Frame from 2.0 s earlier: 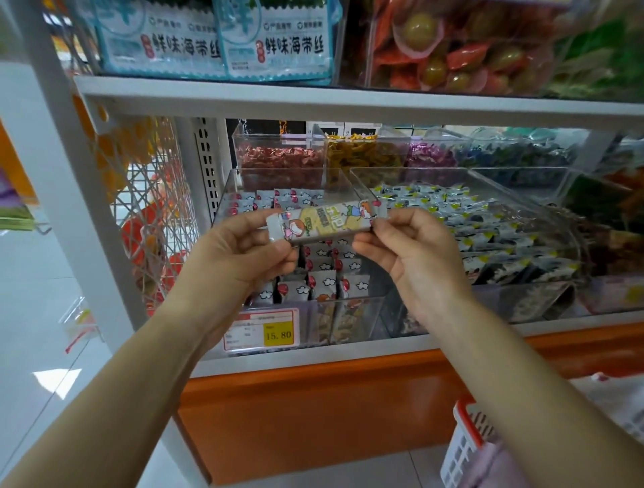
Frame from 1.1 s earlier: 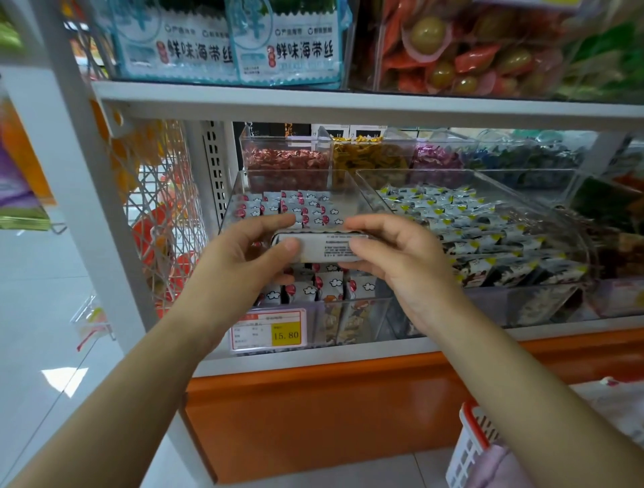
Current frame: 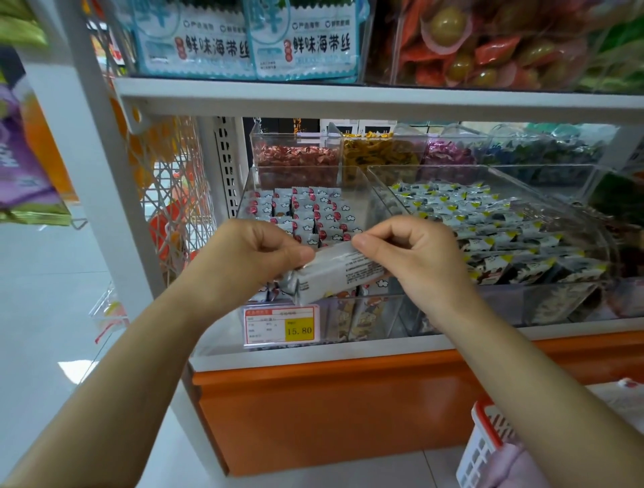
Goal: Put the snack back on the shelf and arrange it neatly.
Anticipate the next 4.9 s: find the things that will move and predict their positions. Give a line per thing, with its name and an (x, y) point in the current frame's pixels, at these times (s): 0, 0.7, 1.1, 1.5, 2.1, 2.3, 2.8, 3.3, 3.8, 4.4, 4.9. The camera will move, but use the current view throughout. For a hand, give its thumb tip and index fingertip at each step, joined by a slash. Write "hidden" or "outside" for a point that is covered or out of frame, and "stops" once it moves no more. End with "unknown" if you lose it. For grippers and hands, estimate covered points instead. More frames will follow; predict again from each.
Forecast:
cartoon-wrapped snack bar: (332, 272) (337, 264) (333, 228) (303, 181) (282, 194) hidden hidden hidden hidden hidden hidden
cartoon-wrapped snack bar: hidden hidden hidden hidden hidden hidden (300, 181) (330, 228) (326, 226) (342, 234) (332, 241)
left hand: (315, 244)/(314, 261) (312, 253)/(323, 246) (288, 206)/(298, 215) (283, 231)/(266, 203) (287, 234)/(274, 223) (286, 234)/(275, 224) (265, 208)/(260, 187) (274, 222)/(292, 243) (270, 219)/(272, 258) (299, 258)/(305, 253) (298, 253)/(294, 233)
right hand: (353, 236)/(351, 244) (369, 243)/(360, 253) (348, 226)/(349, 196) (293, 172)/(304, 154) (284, 179)/(277, 185) (277, 199)/(280, 199) (329, 157)/(328, 158) (379, 220)/(370, 219) (376, 234)/(375, 223) (395, 215)/(386, 219) (368, 232)/(363, 227)

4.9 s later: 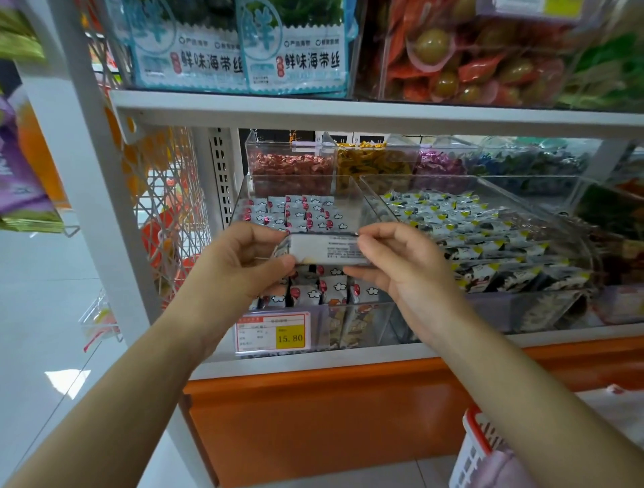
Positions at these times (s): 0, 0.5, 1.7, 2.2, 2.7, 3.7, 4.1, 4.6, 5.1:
cartoon-wrapped snack bar: (323, 249) (327, 265) (328, 273) (314, 234) (284, 188) hidden hidden hidden hidden
cartoon-wrapped snack bar: hidden hidden hidden hidden hidden hidden (280, 193) (313, 199) (329, 227)
left hand: (289, 260)/(286, 241) (312, 260)/(312, 242) (306, 266)/(315, 245) (275, 223)/(290, 229) (272, 235)/(259, 205) (270, 239)/(263, 219) (267, 243)/(259, 220) (264, 220)/(254, 198) (270, 226)/(287, 246)
right hand: (358, 240)/(354, 235) (353, 246)/(349, 246) (363, 257)/(355, 261) (338, 231)/(331, 223) (286, 166)/(292, 162) (275, 174)/(279, 174) (280, 171)/(285, 173) (350, 189)/(344, 188) (373, 240)/(367, 222)

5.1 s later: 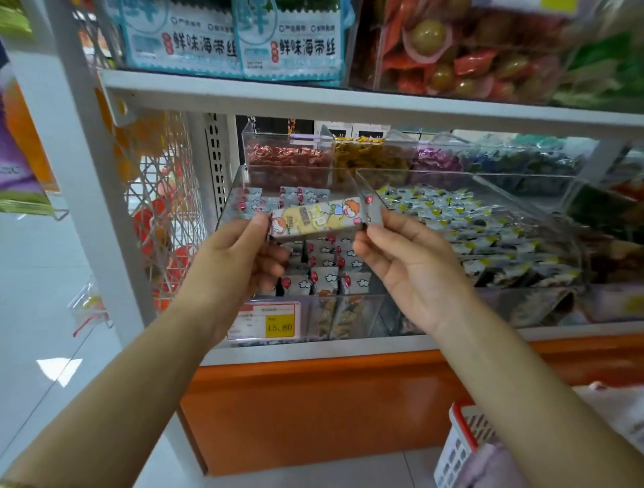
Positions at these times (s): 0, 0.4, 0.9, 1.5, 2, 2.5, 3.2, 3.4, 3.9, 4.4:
cartoon-wrapped snack bar: (322, 217) (327, 216) (329, 230) (315, 245) (322, 265) (311, 275) (319, 259) (310, 238) (293, 173) (273, 202)
left hand: (262, 215)/(279, 235) (282, 229)/(287, 249) (290, 240)/(290, 238) (293, 241)/(292, 217) (314, 260)/(294, 261) (291, 260)/(281, 276) (295, 246)/(302, 243) (275, 225)/(287, 226) (275, 229)/(262, 195) (277, 227)/(265, 206)
right hand: (365, 232)/(360, 214) (380, 219)/(379, 215) (376, 217)/(376, 226) (350, 234)/(348, 225) (349, 232)/(346, 241) (342, 237)/(337, 244) (362, 233)/(347, 243) (334, 245)/(329, 214) (304, 153)/(316, 148) (261, 187)/(264, 186)

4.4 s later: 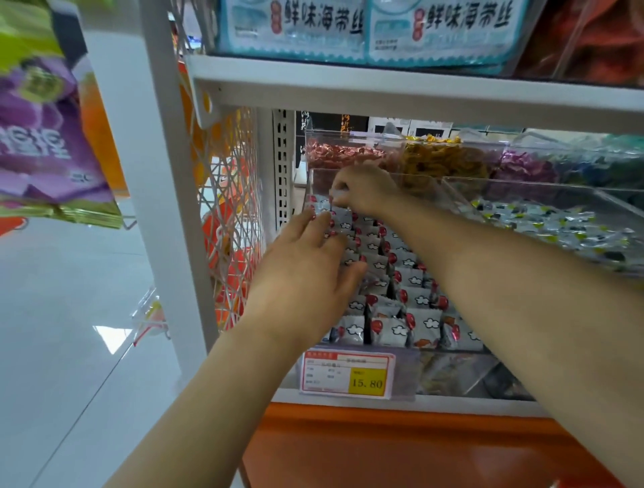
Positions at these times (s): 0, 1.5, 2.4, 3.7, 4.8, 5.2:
cartoon-wrapped snack bar: hidden (390, 318) (413, 255) (435, 283) (437, 308) (426, 284)
left hand: (365, 253)/(345, 223) (357, 299)/(359, 257) (335, 237)/(351, 291) (399, 286)/(407, 256) (407, 300)/(407, 278) (385, 268)/(395, 261)
right hand: (330, 194)/(333, 193) (391, 284)/(387, 292) (477, 278)/(475, 259) (479, 262)/(472, 255) (470, 275)/(468, 292) (494, 265)/(451, 264)

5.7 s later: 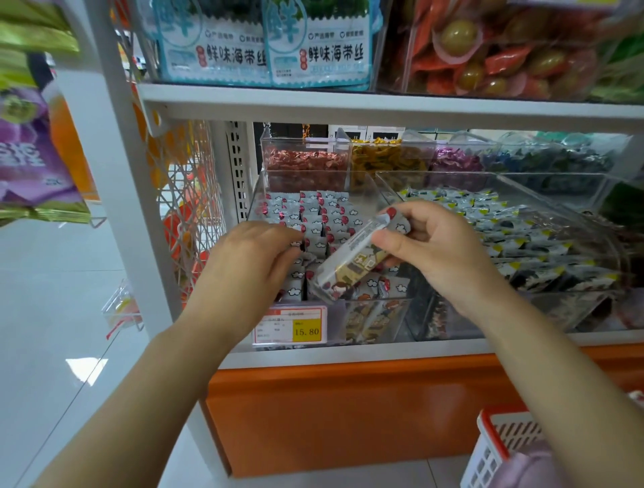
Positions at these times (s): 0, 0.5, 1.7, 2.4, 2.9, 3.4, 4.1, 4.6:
cartoon-wrapped snack bar: (357, 256) (323, 277) hidden hidden hidden hidden hidden hidden
cartoon-wrapped snack bar: hidden hidden (348, 232) (333, 221) (327, 214) (338, 221) (342, 251) (333, 263)
left hand: (292, 246)/(301, 230) (290, 257)/(297, 235) (311, 232)/(318, 222) (286, 226)/(290, 220) (279, 233)/(289, 218) (301, 241)/(298, 218) (322, 253)/(320, 230) (308, 246)/(304, 265)
right hand: (373, 232)/(374, 219) (303, 273)/(312, 250) (388, 199)/(380, 205) (379, 224)/(379, 219) (381, 228)/(375, 206) (389, 208)/(379, 215) (366, 225)/(369, 234) (355, 228)/(362, 251)

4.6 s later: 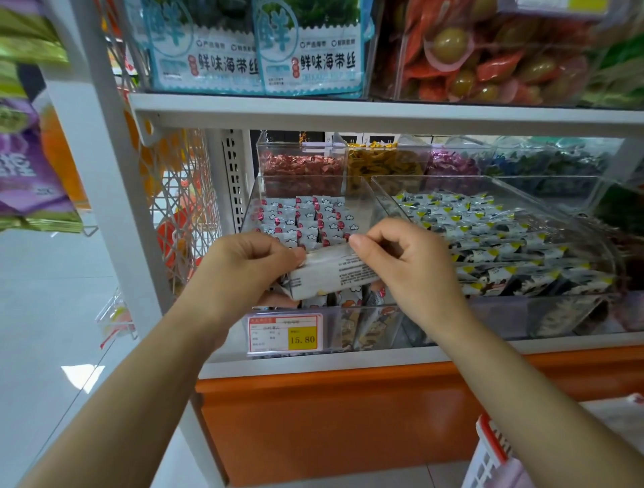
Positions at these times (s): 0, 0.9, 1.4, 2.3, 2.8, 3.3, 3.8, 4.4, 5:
cartoon-wrapped snack bar: (328, 271) (346, 231) (318, 258) hidden hidden hidden hidden hidden hidden
cartoon-wrapped snack bar: hidden hidden hidden (313, 264) (337, 222) (338, 238) (334, 229) (331, 222) (338, 239)
left hand: (303, 253)/(300, 272) (306, 263)/(291, 221) (313, 288)/(293, 245) (300, 277)/(293, 237) (295, 237)/(287, 201) (291, 242)/(296, 231) (287, 237)/(299, 235) (278, 249)/(284, 220) (296, 248)/(311, 220)
right hand: (350, 235)/(358, 258) (352, 218)/(358, 195) (304, 258)/(315, 222) (299, 262)/(301, 252) (369, 188)/(367, 200) (383, 217)/(381, 221) (393, 215)/(378, 219) (390, 237)/(379, 216) (378, 230)/(372, 218)

